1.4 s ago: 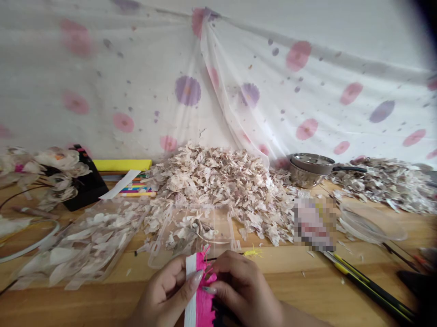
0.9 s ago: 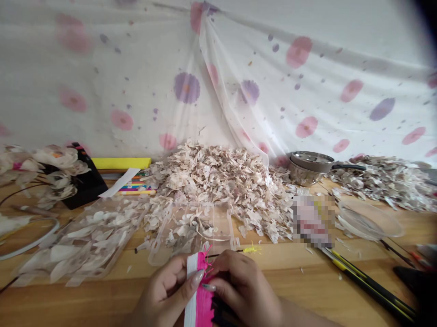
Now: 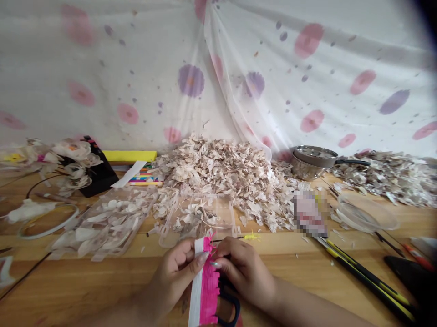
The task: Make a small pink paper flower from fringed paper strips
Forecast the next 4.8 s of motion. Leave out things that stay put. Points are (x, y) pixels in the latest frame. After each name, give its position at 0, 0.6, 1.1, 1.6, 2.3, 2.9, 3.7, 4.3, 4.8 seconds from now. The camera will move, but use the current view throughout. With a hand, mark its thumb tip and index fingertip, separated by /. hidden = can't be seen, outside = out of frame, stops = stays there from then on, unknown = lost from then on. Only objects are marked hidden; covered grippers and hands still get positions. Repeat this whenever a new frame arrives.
pink and white fringed paper strip: (205, 282) (218, 272) (219, 258) (215, 270) (211, 248) (226, 268) (223, 312) (220, 285) (223, 311)
left hand: (208, 253)/(214, 247) (218, 263)/(222, 257) (204, 253)/(207, 248) (211, 257)/(220, 310) (211, 267)/(216, 270) (207, 266)/(212, 262) (219, 286)/(231, 279) (212, 274)/(222, 276) (215, 273)/(220, 283)
right hand: (214, 263)/(213, 266) (214, 244)/(223, 258) (222, 239)/(227, 252) (226, 277)/(220, 273) (219, 249)/(227, 265) (230, 237)/(234, 249) (222, 279)/(221, 281) (212, 254)/(227, 272) (228, 254)/(225, 250)

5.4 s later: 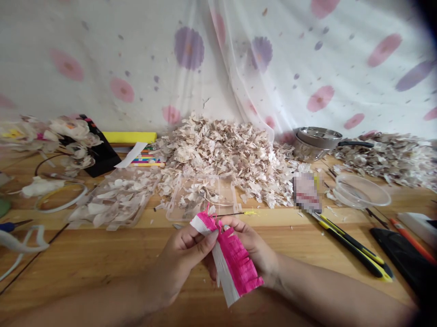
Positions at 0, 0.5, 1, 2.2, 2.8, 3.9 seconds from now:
pink and white fringed paper strip: (230, 259) (229, 259) (230, 257) (227, 280) (229, 286) (230, 260)
left hand: (220, 236)/(220, 247) (223, 237)/(221, 247) (221, 235)/(223, 245) (232, 260)/(239, 256) (232, 279)/(238, 286) (225, 241)/(224, 249)
right hand: (221, 234)/(218, 227) (224, 237)/(220, 226) (224, 233)/(219, 226) (238, 268)/(226, 255) (245, 299)/(228, 280) (226, 228)/(225, 234)

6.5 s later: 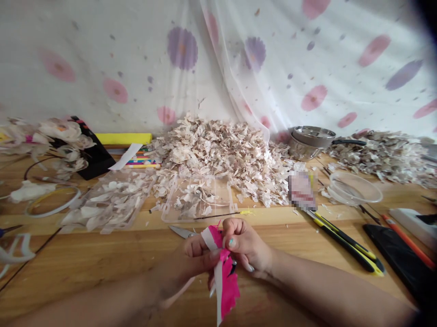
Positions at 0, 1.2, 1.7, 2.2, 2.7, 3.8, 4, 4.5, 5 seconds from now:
pink and white fringed paper strip: (223, 271) (220, 246) (218, 245) (216, 242) (213, 249) stops
left hand: (227, 255)/(238, 262) (214, 233)/(221, 228) (214, 233)/(223, 223) (212, 230)/(217, 230) (214, 234)/(218, 233) (216, 236)/(222, 233) stops
right hand: (226, 241)/(231, 242) (221, 216)/(220, 216) (219, 226)/(217, 228) (218, 223)/(221, 228) (218, 240)/(214, 229) (217, 238)/(221, 239) (220, 235)/(221, 240) (217, 236)/(218, 240) (221, 257)/(222, 238)

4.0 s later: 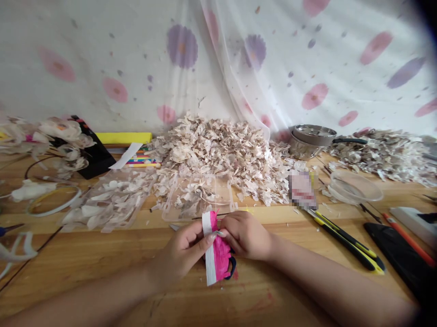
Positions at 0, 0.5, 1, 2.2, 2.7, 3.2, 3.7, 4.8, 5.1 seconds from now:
left hand: (216, 234)/(222, 233) (215, 233)/(220, 232) (216, 235)/(223, 230) (215, 236)/(218, 241) (216, 239)/(219, 244) (215, 240)/(224, 236) (215, 237)/(220, 237) (216, 235)/(215, 236) (217, 237)/(215, 240)
right hand: (220, 234)/(221, 238) (217, 235)/(218, 238) (222, 255)/(223, 236) (221, 240)/(219, 241) (224, 249)/(233, 248) (218, 246)/(216, 236) (221, 238)/(219, 238) (220, 230)/(218, 226) (220, 229)/(224, 235)

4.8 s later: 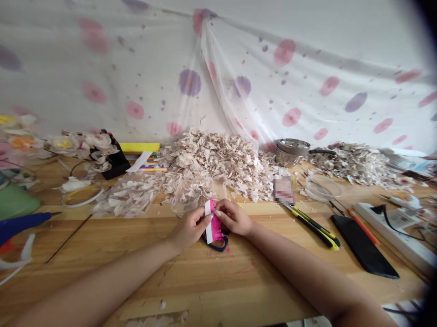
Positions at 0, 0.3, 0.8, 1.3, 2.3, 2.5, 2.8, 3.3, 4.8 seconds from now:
left hand: (213, 217)/(213, 221) (214, 219)/(213, 223) (211, 212)/(215, 213) (212, 213)/(214, 219) (207, 208)/(210, 214) (210, 210)/(214, 213) (212, 212)/(217, 212) (213, 212)/(217, 216) (217, 216)/(219, 222)
right hand: (217, 213)/(215, 214) (216, 213)/(219, 220) (222, 212)/(218, 212) (218, 216)/(213, 214) (222, 201)/(221, 200) (219, 203)/(216, 201) (220, 206)/(215, 205) (216, 210)/(213, 210) (218, 211)/(218, 213)

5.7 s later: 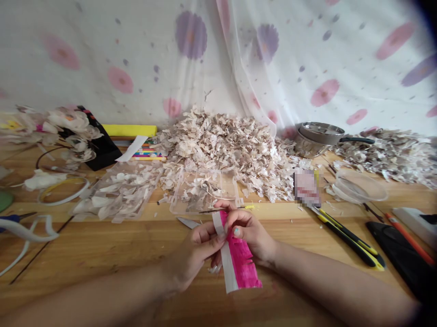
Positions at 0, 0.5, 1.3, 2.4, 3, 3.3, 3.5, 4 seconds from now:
pink and white fringed paper strip: (236, 253) (234, 248) (223, 232) (227, 236) (219, 232) stops
left hand: (230, 234)/(229, 241) (227, 232)/(230, 234) (218, 219)/(220, 221) (222, 223)/(226, 221) (224, 224)/(224, 225) (221, 219)/(221, 222) (217, 217)/(221, 218) (217, 218)/(222, 212)
right hand: (234, 233)/(231, 234) (241, 226)/(233, 214) (228, 225)/(226, 216) (227, 225)/(222, 218) (224, 235)/(223, 222) (229, 219)/(227, 214) (229, 213)/(227, 210) (225, 224)/(222, 217)

